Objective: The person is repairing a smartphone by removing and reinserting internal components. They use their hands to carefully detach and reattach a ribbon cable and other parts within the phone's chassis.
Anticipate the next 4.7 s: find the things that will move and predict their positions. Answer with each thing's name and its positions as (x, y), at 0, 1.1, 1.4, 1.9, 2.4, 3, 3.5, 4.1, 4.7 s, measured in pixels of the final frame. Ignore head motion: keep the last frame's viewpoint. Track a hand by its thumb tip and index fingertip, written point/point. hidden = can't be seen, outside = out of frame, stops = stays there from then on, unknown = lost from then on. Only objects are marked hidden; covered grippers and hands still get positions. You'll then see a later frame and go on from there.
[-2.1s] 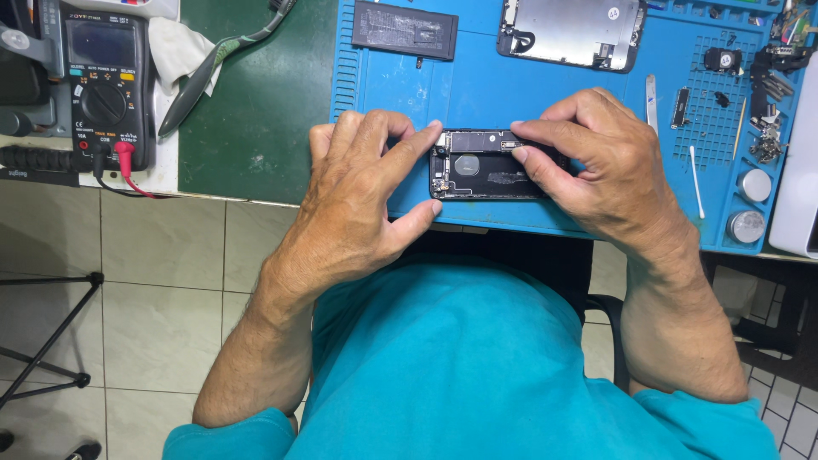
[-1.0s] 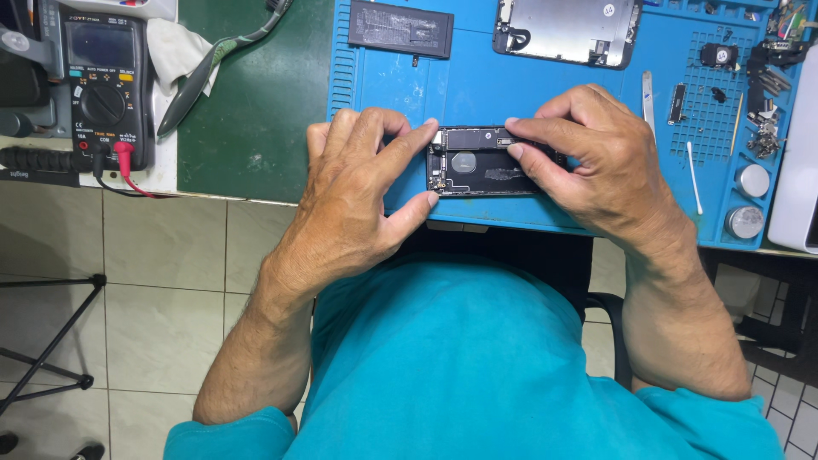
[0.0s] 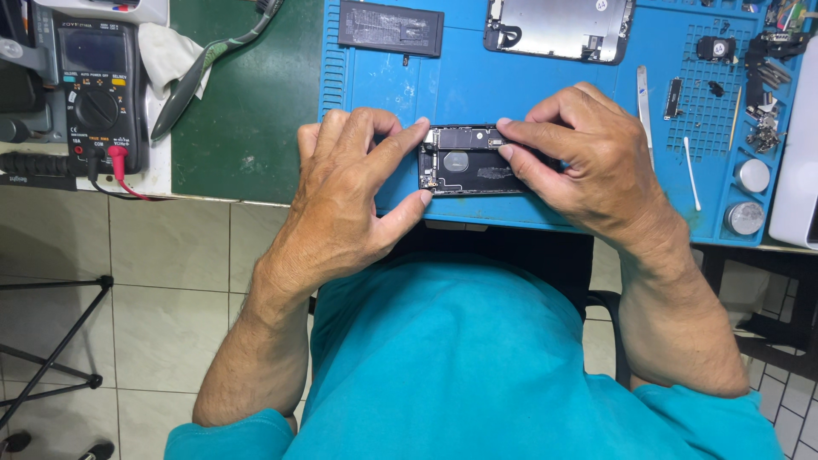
left hand: (427, 195)/(427, 124) (431, 186)/(427, 127) (445, 188)/(417, 115) (537, 301)/(513, 315) (538, 287)/(533, 310) (544, 257)/(549, 301) (549, 266)/(555, 300) (545, 274)/(543, 295) (454, 129)/(458, 125)

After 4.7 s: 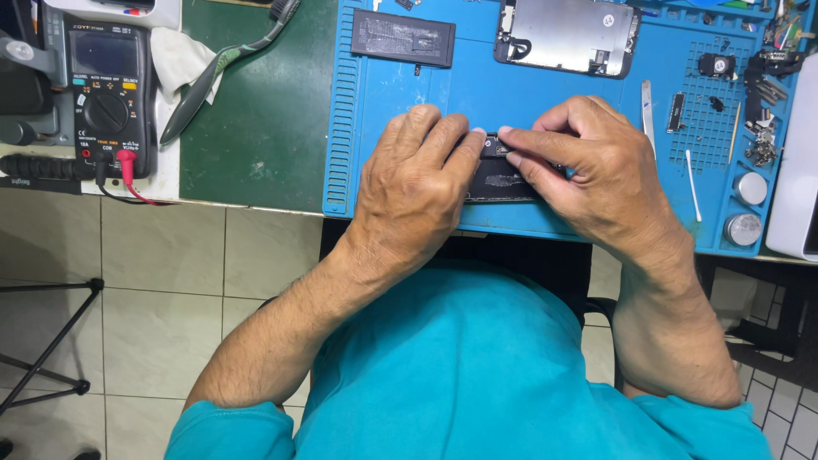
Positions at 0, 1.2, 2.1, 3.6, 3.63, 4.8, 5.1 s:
black open smartphone chassis: (489, 172) (504, 171) (505, 169) (505, 168) (504, 168) (508, 168) (492, 165)
left hand: (469, 139)/(472, 135) (465, 141)/(473, 130) (465, 136)/(473, 130) (464, 140)/(473, 134) (465, 140)/(473, 134) (470, 137)/(471, 134) (488, 188)/(463, 146)
right hand: (513, 154)/(503, 132) (547, 180)/(547, 168) (622, 203)/(559, 159) (608, 204)/(549, 155) (610, 204)/(550, 155) (535, 146)/(504, 129) (530, 151)/(493, 136)

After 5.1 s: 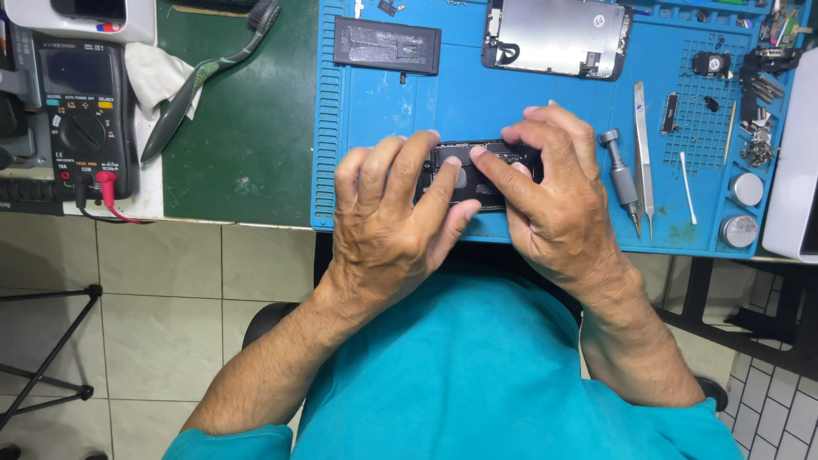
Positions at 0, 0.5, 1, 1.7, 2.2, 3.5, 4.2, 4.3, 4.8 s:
narrow phone logic board: (479, 155) (476, 154) (491, 154) (489, 151) (488, 148) (497, 150) stops
left hand: (475, 205)/(449, 160) (485, 226)/(451, 163) (508, 220)/(472, 155) (503, 213)/(467, 156) (495, 210)/(468, 156) (460, 149)/(473, 141) (463, 150)/(475, 139) (463, 152)/(472, 140) (457, 148)/(468, 139)
right hand: (518, 164)/(480, 149) (513, 164)/(473, 150) (534, 167)/(506, 163) (515, 173)/(497, 168) (492, 164)/(496, 156) (529, 156)/(521, 148) (545, 178)/(582, 135) (542, 178)/(580, 130) (562, 155)/(566, 144)

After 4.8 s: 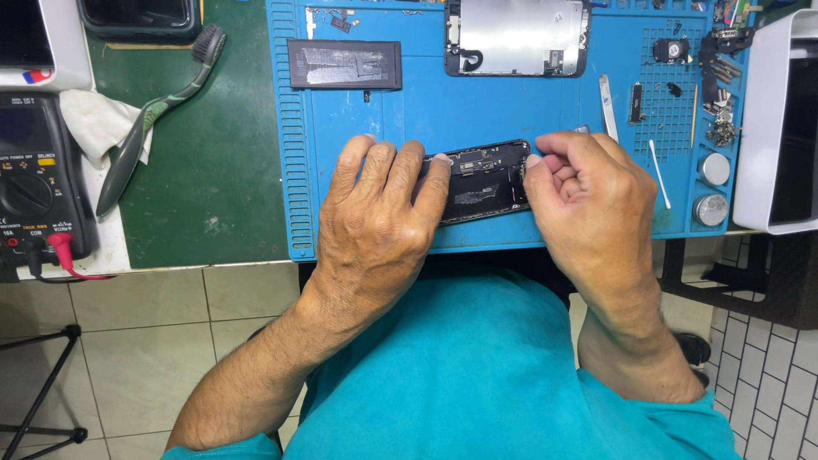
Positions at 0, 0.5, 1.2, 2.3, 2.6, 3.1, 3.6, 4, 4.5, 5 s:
left hand: (430, 168)/(440, 157) (430, 171)/(440, 157) (429, 166)/(439, 158) (430, 168)/(441, 157) (433, 165)/(441, 160) (430, 165)/(441, 160) (451, 180)/(462, 178) (453, 183)/(468, 172) (455, 186)/(470, 170) (446, 174)/(463, 163)
right hand: (536, 158)/(538, 146) (541, 150)/(540, 159) (541, 149)/(540, 153) (504, 165)/(518, 136) (508, 164)/(518, 136) (512, 163)/(517, 138) (509, 161)/(519, 138) (508, 162)/(520, 139) (486, 169)/(498, 145) (472, 164)/(492, 141)

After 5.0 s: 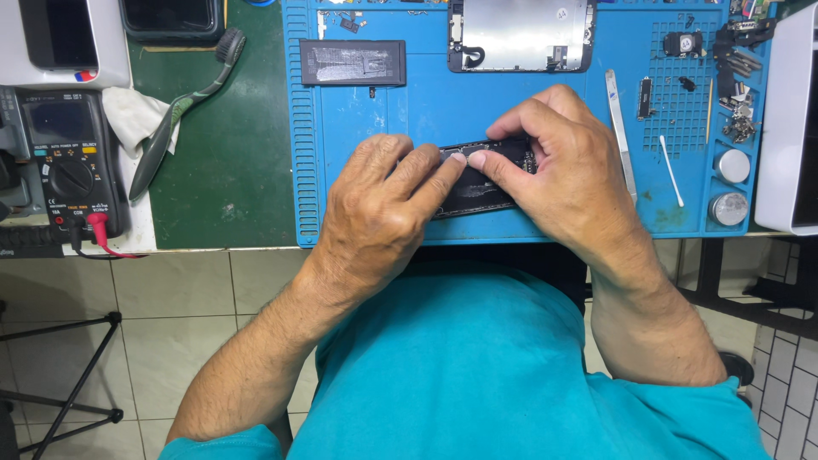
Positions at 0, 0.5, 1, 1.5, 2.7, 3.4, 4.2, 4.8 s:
left hand: (441, 164)/(457, 153) (445, 165)/(460, 159) (448, 171)/(465, 156) (440, 167)/(458, 160) (431, 161)/(433, 161) (421, 228)/(380, 160) (419, 222)/(382, 164) (457, 155)/(438, 148)
right hand: (472, 158)/(493, 135) (473, 156)/(495, 134) (494, 147)/(496, 140) (497, 152)/(493, 137) (473, 163)/(478, 161) (494, 169)/(495, 147) stops

